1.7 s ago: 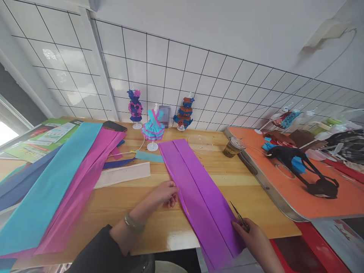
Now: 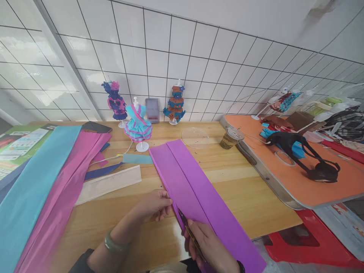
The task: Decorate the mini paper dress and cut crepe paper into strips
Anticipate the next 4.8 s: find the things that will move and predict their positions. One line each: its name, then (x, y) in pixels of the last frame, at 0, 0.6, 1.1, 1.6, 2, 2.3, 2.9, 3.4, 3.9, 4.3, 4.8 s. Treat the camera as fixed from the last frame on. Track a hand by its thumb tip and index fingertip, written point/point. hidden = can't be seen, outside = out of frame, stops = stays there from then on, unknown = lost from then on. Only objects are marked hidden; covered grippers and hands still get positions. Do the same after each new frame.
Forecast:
small dark scissors: (187, 227) (183, 214) (177, 209) (176, 207) (177, 207) (176, 207) (177, 206) (177, 205) (176, 201) (172, 196) (171, 196)
left hand: (175, 203)/(171, 207) (174, 202)/(170, 206) (173, 202)/(170, 207) (174, 202)/(169, 208) (173, 202)/(170, 207) (173, 201)/(170, 208) (171, 191)/(167, 197) (171, 191)/(166, 196) (170, 193)/(167, 196) stops
right hand: (188, 217)/(183, 237) (184, 210)/(182, 228) (178, 203)/(177, 221) (180, 202)/(178, 222) (179, 202)/(179, 223) (179, 203)/(181, 223) (180, 203)/(182, 222) (179, 202)/(179, 222) (178, 198)/(176, 215) (174, 194)/(173, 211) (174, 194)/(174, 213)

